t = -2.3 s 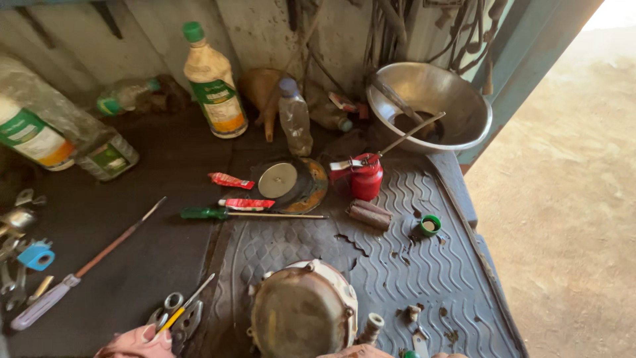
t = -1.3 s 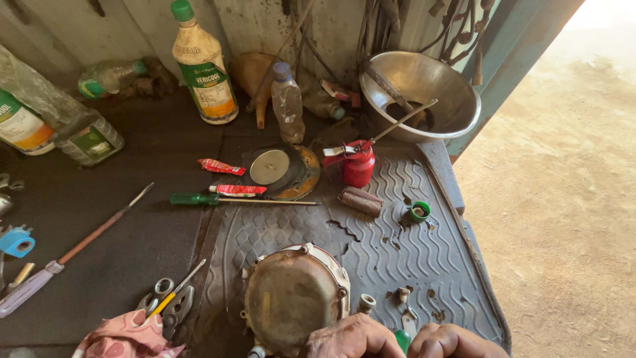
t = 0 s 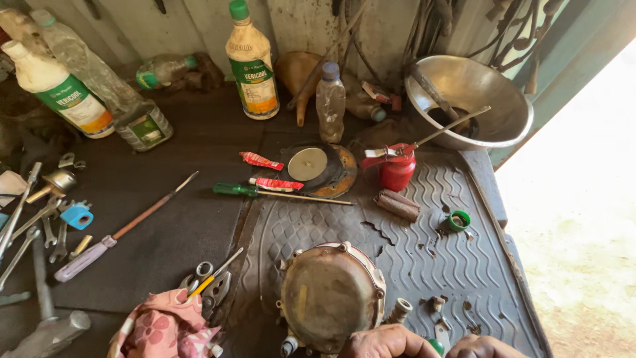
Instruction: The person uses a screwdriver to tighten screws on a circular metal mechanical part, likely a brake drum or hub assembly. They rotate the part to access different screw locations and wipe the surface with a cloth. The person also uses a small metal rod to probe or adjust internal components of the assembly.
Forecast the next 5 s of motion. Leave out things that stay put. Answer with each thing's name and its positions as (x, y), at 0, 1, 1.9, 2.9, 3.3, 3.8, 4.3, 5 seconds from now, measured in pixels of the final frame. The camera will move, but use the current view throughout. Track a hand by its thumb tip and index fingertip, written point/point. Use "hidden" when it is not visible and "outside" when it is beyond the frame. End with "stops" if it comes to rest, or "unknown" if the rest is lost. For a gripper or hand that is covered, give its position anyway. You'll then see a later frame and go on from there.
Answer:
round metal housing with domed cover: (331, 297) (329, 268) (357, 295) (357, 278) (365, 293) (357, 292) (361, 281) (367, 281)
thin black rubber O-ring: hidden (545, 355) (460, 339) hidden hidden outside (520, 322) hidden
left hand: (274, 286)/(248, 246) (320, 212)/(309, 235) (371, 241)/(358, 238) (354, 219)/(346, 230) (366, 237)/(355, 239) (333, 240)/(335, 242) (358, 222)/(348, 227) (364, 231)/(353, 227)
right hand: (470, 338)/(468, 329) (489, 353)/(483, 338) (433, 325)/(429, 316) (428, 353)/(421, 337) (436, 356)/(431, 338) (441, 346)/(436, 329) (484, 298)/(477, 286) (473, 220)/(470, 217)

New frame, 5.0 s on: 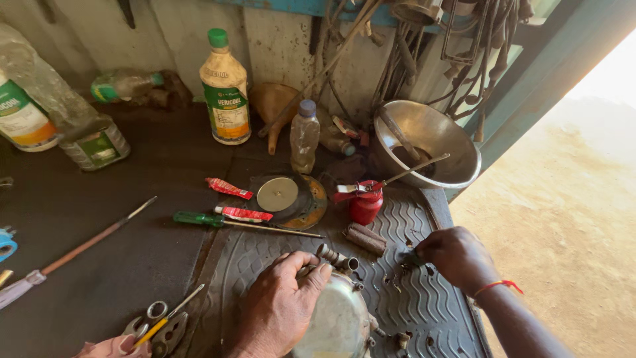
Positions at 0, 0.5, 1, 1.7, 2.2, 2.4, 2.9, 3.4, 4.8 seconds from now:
round metal housing with domed cover: (328, 320) (324, 320) (332, 310) stops
left hand: (326, 270)/(315, 264) (326, 260)/(314, 260) (325, 247)/(316, 249) (325, 249)/(321, 249) stops
right hand: (424, 251)/(421, 249) (427, 242)/(421, 238) outside/(384, 350) outside/(366, 347) outside/(365, 349) outside/(362, 352) outside outside (359, 352)/outside

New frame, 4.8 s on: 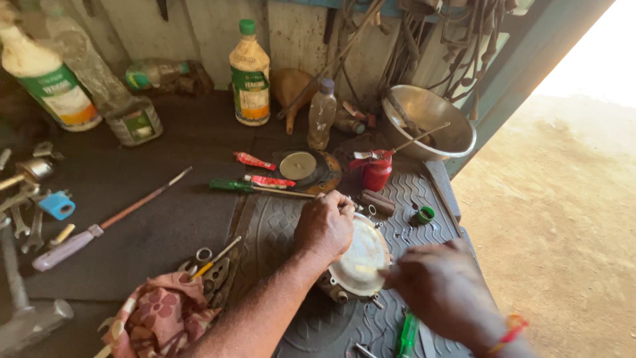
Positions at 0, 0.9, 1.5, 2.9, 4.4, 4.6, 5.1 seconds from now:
round metal housing with domed cover: (355, 257) (355, 260) (319, 240) (315, 244) (314, 238) stops
left hand: (351, 204)/(346, 206) (350, 216)/(343, 210) (302, 214)/(292, 207) (285, 223)/(290, 230) (285, 205)/(294, 221) (287, 207)/(294, 221) (289, 213)/(294, 223)
right hand: (383, 273)/(402, 285) (416, 294)/(419, 288) (466, 284)/(461, 283) (428, 206)/(429, 207) (329, 265)/(332, 262) (323, 270)/(338, 272) (329, 284)/(346, 279)

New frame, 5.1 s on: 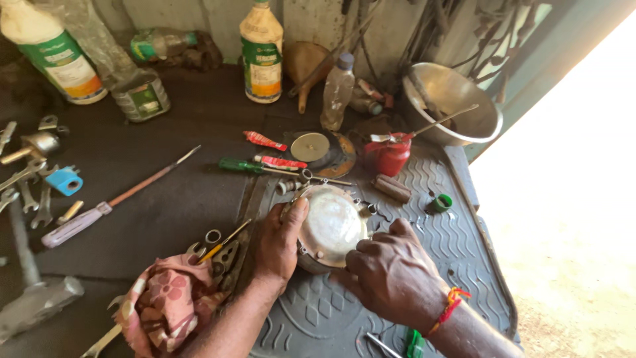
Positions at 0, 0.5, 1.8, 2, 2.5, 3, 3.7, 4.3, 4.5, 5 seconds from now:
round metal housing with domed cover: (329, 227) (331, 229) (325, 269) (326, 265) (319, 262) (314, 266) (313, 282) (289, 277) (291, 268) (296, 281)
metal Allen key: (383, 346) (383, 346) (371, 339) (390, 322) (434, 283) (464, 279) (442, 334) (428, 345) (398, 333) (355, 264)
left hand: (300, 202)/(304, 211) (301, 209)/(304, 216) (308, 286)/(282, 251) (294, 290)/(272, 279) (280, 282)/(250, 248) (331, 209)/(329, 200) (339, 246)/(357, 232) (334, 247)/(346, 259) (324, 210)/(338, 226) (312, 199)/(321, 216)
right hand: (340, 278)/(359, 274) (343, 286)/(356, 280) (383, 355)/(384, 340) (394, 331)/(398, 323) (445, 293)/(437, 293) (481, 296)/(475, 286) (464, 356)/(465, 344) outside/(455, 355) (417, 348)/(421, 334) (337, 295)/(342, 271)

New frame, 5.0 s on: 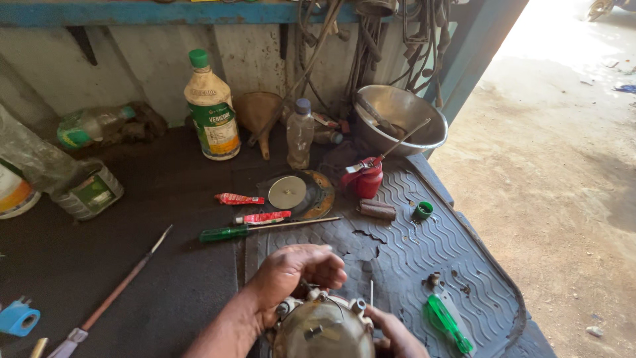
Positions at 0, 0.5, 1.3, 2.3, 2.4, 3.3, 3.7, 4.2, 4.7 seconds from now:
round metal housing with domed cover: (322, 333) (368, 310) (376, 314) (375, 303) (375, 304) (376, 304) (379, 301) (378, 300) (373, 302)
metal Allen key: (372, 294) (395, 247) (402, 254) (369, 259) (367, 258) (358, 253) (361, 251) (353, 248) (359, 248)
left hand: (322, 249)/(337, 264) (351, 256)/(368, 242) (382, 267)/(386, 259) (343, 246)/(355, 238) (343, 246)/(355, 238) (346, 247)/(356, 238) (348, 246)/(358, 240) (346, 245)/(356, 237) (342, 242)/(352, 234)
right hand: (365, 333)/(361, 305) (389, 301)/(384, 259) (397, 299)/(395, 267) (390, 264)/(389, 254) (387, 265)/(385, 254) (382, 259)/(370, 244) (381, 258)/(372, 234) (366, 267)/(363, 240) (368, 253)/(388, 238)

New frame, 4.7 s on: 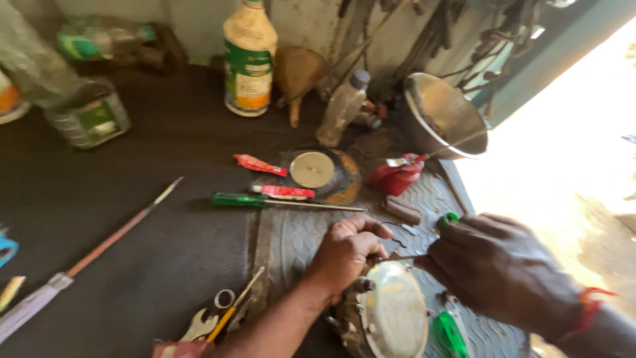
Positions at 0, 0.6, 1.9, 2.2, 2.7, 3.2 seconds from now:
right hand: (415, 268)/(437, 256) (414, 235)/(422, 248) (426, 271)/(442, 272) (421, 295)/(429, 275) (421, 244)/(428, 247) (424, 296)/(426, 261)

